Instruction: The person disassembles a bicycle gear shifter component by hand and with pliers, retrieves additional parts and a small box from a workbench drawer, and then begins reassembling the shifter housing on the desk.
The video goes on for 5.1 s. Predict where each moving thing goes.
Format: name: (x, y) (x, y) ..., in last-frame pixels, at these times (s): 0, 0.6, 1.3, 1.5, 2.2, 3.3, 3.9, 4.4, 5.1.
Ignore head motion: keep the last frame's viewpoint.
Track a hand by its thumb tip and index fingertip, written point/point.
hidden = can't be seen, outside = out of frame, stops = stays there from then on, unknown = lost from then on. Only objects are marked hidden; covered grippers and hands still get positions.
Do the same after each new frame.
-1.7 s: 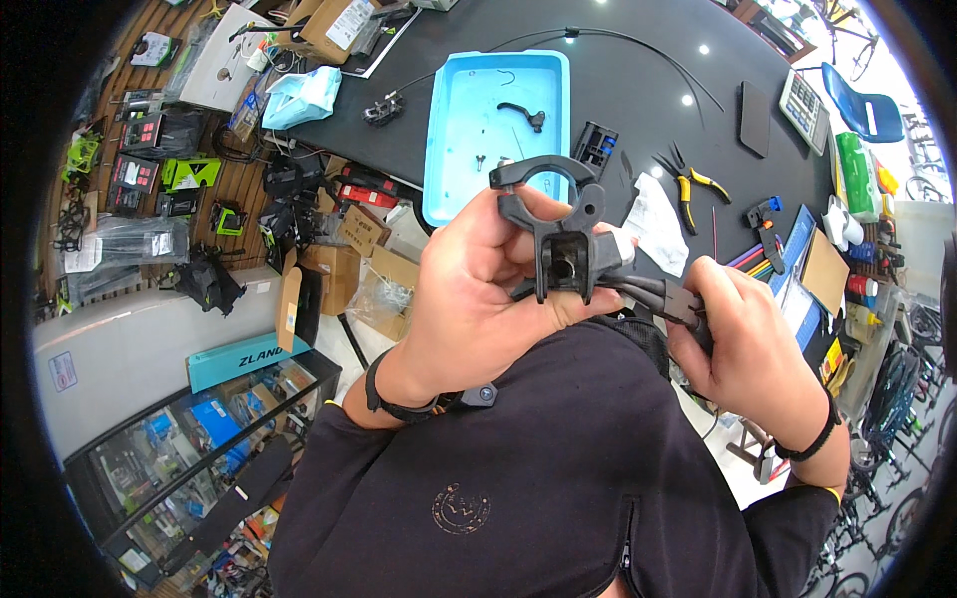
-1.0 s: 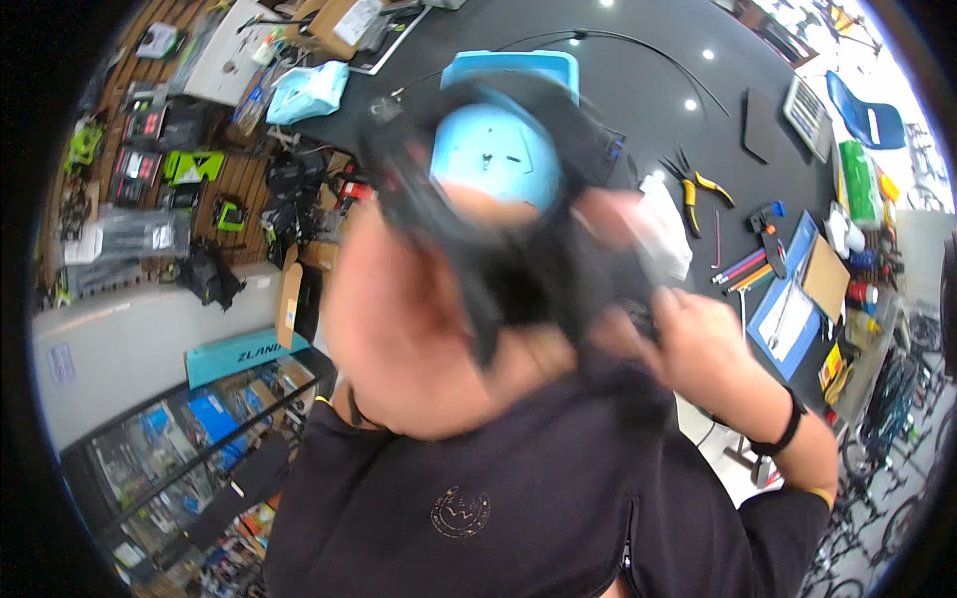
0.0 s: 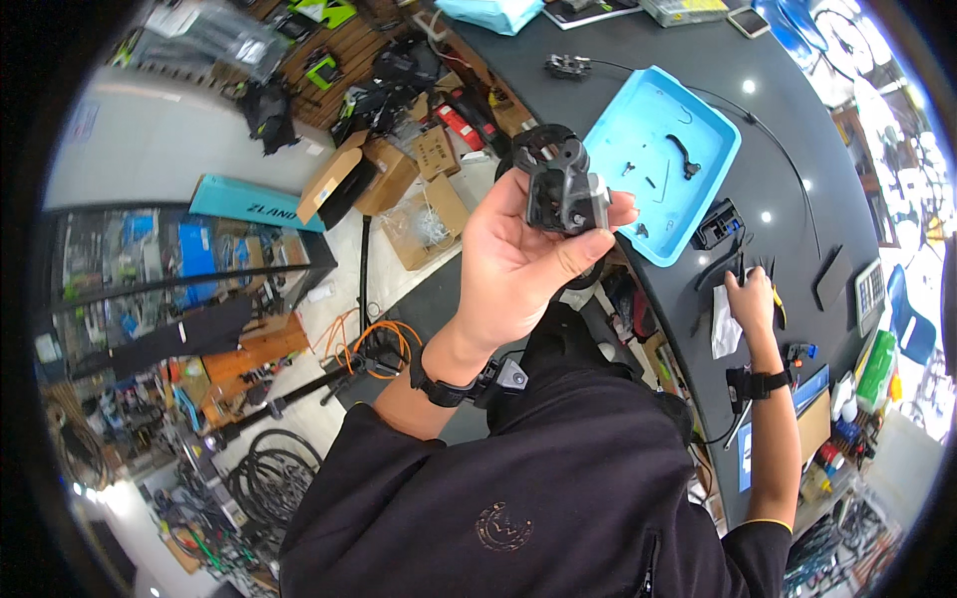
black and silver shifter housing: (561, 187) (484, 545) outside outside (280, 565) (175, 472) (161, 445) (165, 431) (158, 416)
left hand: (602, 240)/(587, 181) (498, 549)/(453, 549) outside outside (285, 566)/(281, 562) (178, 473)/(176, 468) (162, 446)/(162, 442) (165, 431)/(165, 428) (158, 417)/(159, 414)
right hand: (732, 274)/(752, 276) (682, 382)/(696, 385) (509, 463)/(524, 460) (460, 488)/(467, 481) (365, 435)/(360, 431) (218, 421)/(219, 417) (200, 397)/(202, 393) (210, 403)/(212, 400) (222, 403)/(219, 385)

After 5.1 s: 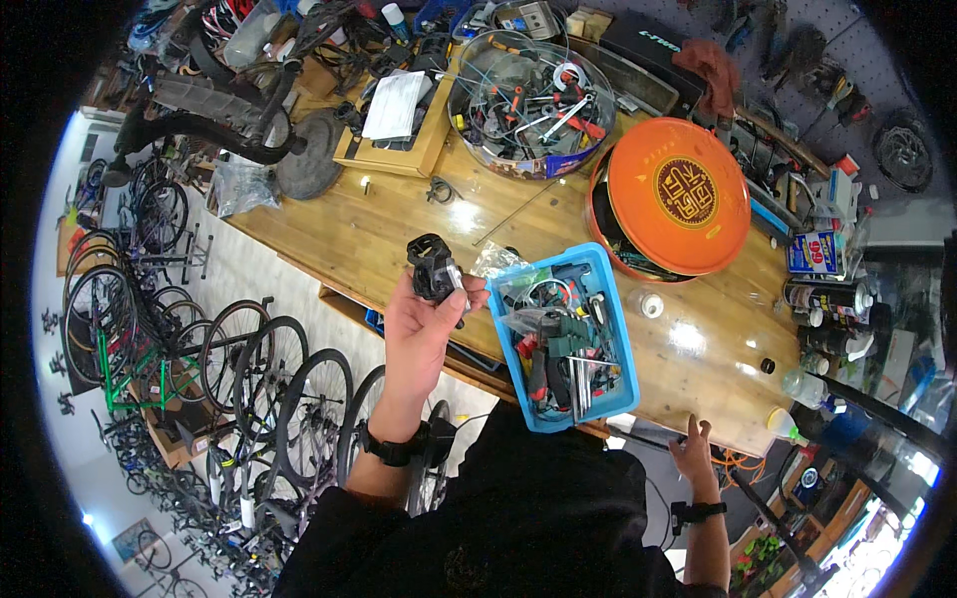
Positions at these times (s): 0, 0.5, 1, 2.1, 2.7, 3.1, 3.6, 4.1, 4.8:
black and silver shifter housing: (435, 271) (461, 241) (466, 222) (430, 391) (416, 398) (312, 304) (364, 253) (410, 240) (393, 238)
left hand: (459, 294)/(451, 272) (485, 269)/(476, 244) (485, 249)/(480, 217) (472, 402)/(454, 372) (452, 420)/(436, 385) (333, 324)/(328, 298) (369, 268)/(371, 257) (413, 258)/(416, 236) (391, 246)/(396, 243)
right hand: (674, 445)/(697, 416) (664, 446)/(692, 417) (652, 439)/(684, 414) (638, 420)/(651, 411) (649, 429)/(683, 394) (653, 425)/(691, 400) (544, 454)/(558, 430) (478, 428)/(491, 398) (543, 327)/(550, 294)

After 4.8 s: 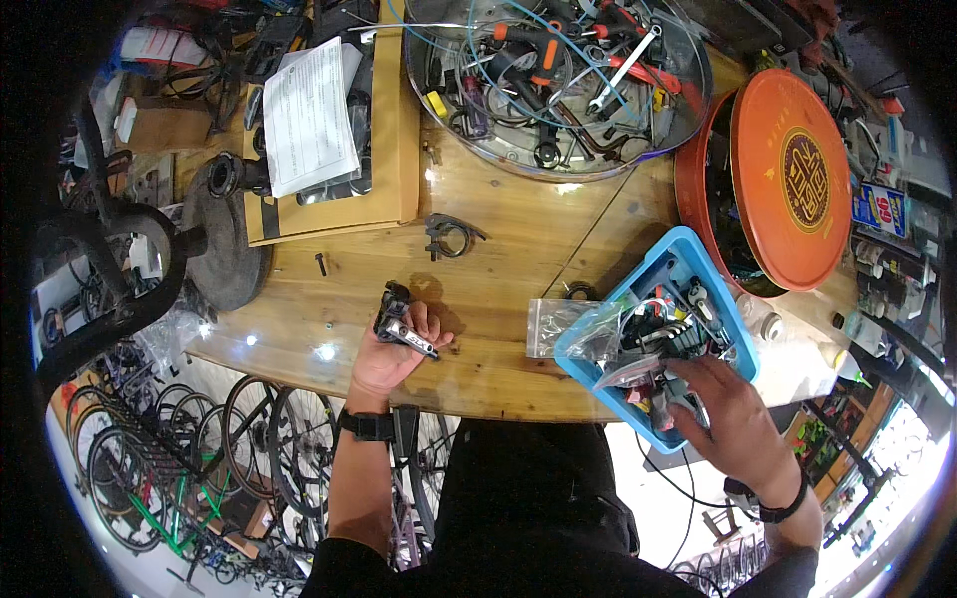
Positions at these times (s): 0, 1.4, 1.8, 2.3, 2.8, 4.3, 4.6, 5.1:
black and silver shifter housing: (401, 324) (368, 309) (372, 312) (379, 314) (376, 314) (372, 307) stops
red and black screwdriver: (659, 413) (659, 413) (659, 413) (659, 413) (659, 413) (695, 404) (734, 374) (747, 393)
flat black plastic tool: hidden (688, 407) (688, 407) (688, 407) (688, 407) (688, 407) (688, 407) (666, 383)
screwdriver with grey and white handle: hidden (696, 296) (696, 296) (697, 299) (702, 302) (690, 274) (690, 274) hidden
left hand: (404, 339)/(408, 329) (365, 327)/(361, 301) (364, 334)/(365, 303) (372, 337)/(373, 306) (369, 335)/(370, 305) (362, 329)/(368, 296) stops
right hand: (675, 416)/(677, 370) (696, 404)/(712, 384) (710, 386)/(724, 364) (711, 327)/(722, 314) (717, 331)/(725, 321) (677, 395)/(690, 381) (725, 367)/(738, 348) (666, 395)/(683, 368)

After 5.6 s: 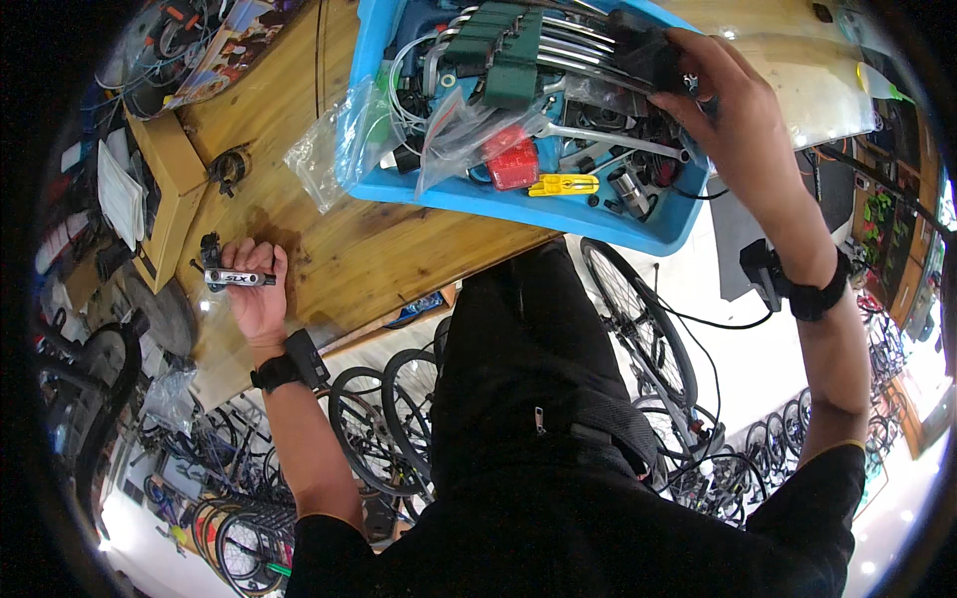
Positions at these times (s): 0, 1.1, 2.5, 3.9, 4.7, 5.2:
black and silver shifter housing: (230, 272) (235, 266) outside hidden (334, 372) (356, 360)
flat black plastic tool: (648, 57) (666, 79) stops
small metal hex key: hidden (569, 104) outside hidden (667, 181) hidden
left hand: (223, 297)/(229, 265) (233, 292)/(234, 260) outside unknown
right hand: (668, 91)/(672, 39) (569, 116)/(581, 107) outside unknown

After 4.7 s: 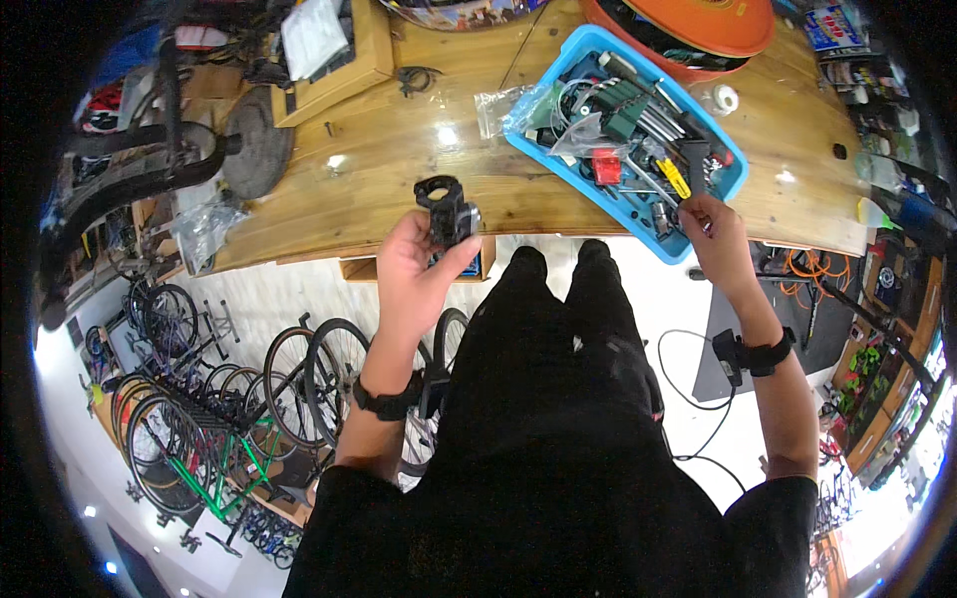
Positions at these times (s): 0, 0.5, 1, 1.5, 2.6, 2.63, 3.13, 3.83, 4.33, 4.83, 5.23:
black and silver shifter housing: (450, 215) (442, 238) (425, 246) (421, 247) (422, 256) (421, 256) (407, 187) (420, 112) (440, 126) (438, 146) (436, 151)
clear zip bag with red stripe: (579, 138) (579, 138) (579, 138) (594, 157) (626, 202) (626, 199) (618, 186) stops
clear plastic bag: (511, 111) (511, 111) (511, 111) (511, 111) (551, 109) (555, 103) (630, 136) (612, 126) (601, 120) (608, 119) hidden
left hand: (476, 239)/(455, 229) (460, 266)/(448, 239) (447, 275)/(433, 255) (443, 276)/(429, 256) (442, 282)/(426, 267) (442, 282)/(426, 268) (430, 203)/(417, 194) (436, 135)/(426, 137) (452, 136)/(431, 141) (451, 158)/(434, 147) (451, 162)/(432, 147)
right hand: (685, 211)/(686, 205) (608, 179)/(587, 155) (659, 158)/(664, 132) (610, 155)/(596, 141) (592, 144)/(587, 118) (597, 144)/(592, 117) (628, 150)/(638, 122) (620, 154)/(641, 139) (606, 151)/(636, 143) (590, 174)/(622, 147) (608, 171)/(617, 143)

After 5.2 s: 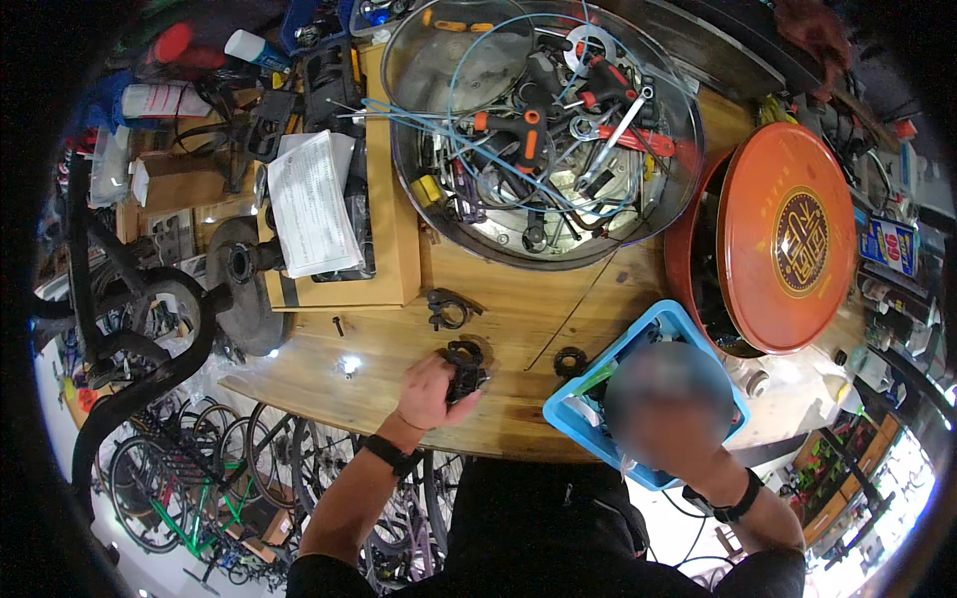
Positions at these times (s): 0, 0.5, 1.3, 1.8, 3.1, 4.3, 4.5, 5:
black and silver shifter housing: (464, 372) (463, 369) (458, 350) (447, 362) (458, 435) (473, 370) (479, 375) (470, 376)
round orange tin lid: (790, 238) (790, 238) (790, 238) hidden hidden (776, 197) (781, 194) (822, 187)
wide wooden drawer of parts: hidden hidden hidden (571, 400) (585, 450) (590, 495) stops
left hand: (478, 388)/(460, 367) (479, 384)/(458, 368) (473, 365)/(455, 349) (460, 372)/(445, 365) (464, 444)/(458, 434) (484, 384)/(468, 373) (488, 390)/(472, 378) (483, 392)/(463, 381)
right hand: (627, 430)/(643, 401) (635, 399)/(650, 366) (630, 563)/(631, 547) (591, 423)/(597, 405) (574, 508)/(588, 497) (784, 315)/(768, 305) (801, 283)/(793, 279) (892, 306)/(885, 300)

